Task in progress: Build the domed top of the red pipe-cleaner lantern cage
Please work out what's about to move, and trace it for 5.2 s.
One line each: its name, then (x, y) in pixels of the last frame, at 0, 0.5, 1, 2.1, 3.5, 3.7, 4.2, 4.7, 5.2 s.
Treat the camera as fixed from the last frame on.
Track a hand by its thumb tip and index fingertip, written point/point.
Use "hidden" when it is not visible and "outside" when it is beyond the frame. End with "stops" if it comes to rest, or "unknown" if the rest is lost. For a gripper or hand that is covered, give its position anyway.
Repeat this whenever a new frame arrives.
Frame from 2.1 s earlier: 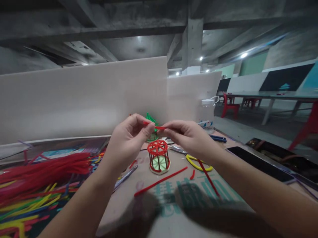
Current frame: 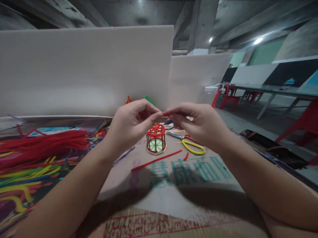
long red pipe cleaner: (168, 114) (187, 137) (213, 163) hidden hidden hidden hidden hidden hidden
left hand: (164, 114)/(159, 118) (151, 145)/(146, 124) (160, 152)/(157, 137) (154, 152)/(151, 149) (155, 154)/(152, 149) (155, 154)/(153, 149) (153, 152)/(151, 149) (152, 148)/(146, 141) (153, 150)/(154, 139)
right hand: (170, 116)/(162, 116) (171, 141)/(173, 146) (191, 145)/(183, 136) (176, 147)/(175, 136) (175, 148)/(174, 138) (175, 150)/(174, 140) (176, 147)/(175, 134) (175, 144)/(175, 135) (175, 148)/(173, 137)

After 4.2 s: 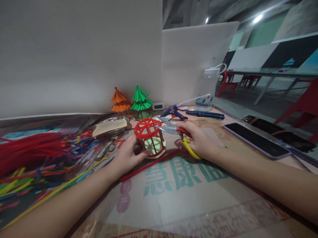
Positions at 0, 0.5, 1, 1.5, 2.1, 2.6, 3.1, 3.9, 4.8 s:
red pipe-cleaner lantern cage: (151, 138) (152, 137) (154, 138) (154, 141) (156, 142) (158, 143) (157, 143) (148, 134) (149, 134)
left hand: (149, 150)/(145, 147) (147, 145)/(139, 138) (148, 148)/(149, 135) (149, 151)/(149, 143) (153, 154)/(151, 145) (157, 155)/(155, 138) (155, 155)/(151, 147) (145, 147)/(144, 129) (146, 146)/(144, 131)

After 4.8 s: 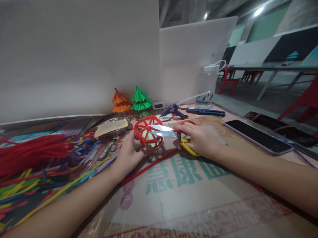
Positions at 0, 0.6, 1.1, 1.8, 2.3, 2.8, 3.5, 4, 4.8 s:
scissors with red and yellow handles: (177, 134) (181, 130) (180, 129) (178, 131) (178, 131) (178, 131) (181, 127) (179, 131) (179, 130)
left hand: (147, 146)/(145, 131) (148, 142)/(143, 134) (148, 143)/(146, 141) (150, 144)/(147, 140) (150, 145)/(147, 141) (152, 147)/(148, 142) (150, 146)/(146, 143) (150, 146)/(147, 144) (147, 143)/(146, 134)
right hand: (175, 140)/(173, 131) (174, 136)/(174, 124) (174, 135)/(174, 123) (173, 137)/(171, 126) (173, 138)/(171, 127) (175, 139)/(171, 127) (174, 136)/(175, 123) (173, 138)/(173, 125) (173, 136)/(172, 125)

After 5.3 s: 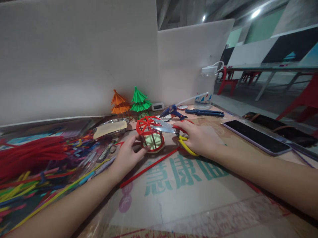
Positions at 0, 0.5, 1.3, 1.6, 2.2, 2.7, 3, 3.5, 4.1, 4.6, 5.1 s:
left hand: (149, 146)/(145, 142) (148, 146)/(145, 141) (148, 145)/(145, 142) (148, 145)/(145, 141) (149, 148)/(148, 143) (150, 148)/(148, 144) (150, 146)/(146, 144) (145, 142)/(143, 130) (147, 143)/(145, 137) (151, 146)/(148, 140) (150, 147)/(147, 141)

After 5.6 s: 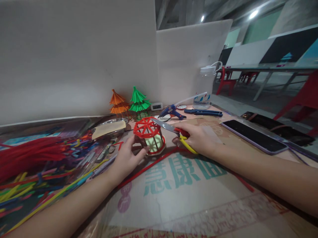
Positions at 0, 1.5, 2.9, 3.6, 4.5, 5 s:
long red pipe cleaner: (244, 182) hidden (219, 141) (215, 143) (221, 143) (219, 142)
red pipe-cleaner lantern cage: (150, 136) (154, 142) (150, 134) (145, 131) (149, 134) (149, 135)
left hand: (148, 146)/(146, 140) (144, 143)/(148, 134) (144, 142)/(142, 134) (143, 142)/(138, 133) (144, 140)/(138, 133) (145, 143)/(145, 136)
right hand: (173, 139)/(171, 128) (180, 129)/(175, 122) (171, 136)/(172, 123) (170, 143)/(170, 131) (172, 136)/(171, 124) (171, 140)/(169, 127)

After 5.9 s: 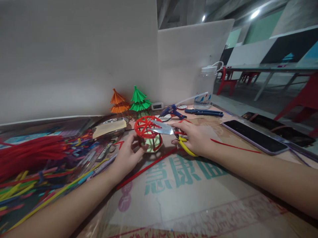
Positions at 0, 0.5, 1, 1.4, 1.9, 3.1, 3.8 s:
left hand: (148, 143)/(145, 138) (149, 145)/(146, 137) (146, 142)/(145, 139) (147, 143)/(140, 133) (149, 144)/(144, 131) (150, 146)/(148, 135) (149, 143)/(145, 133)

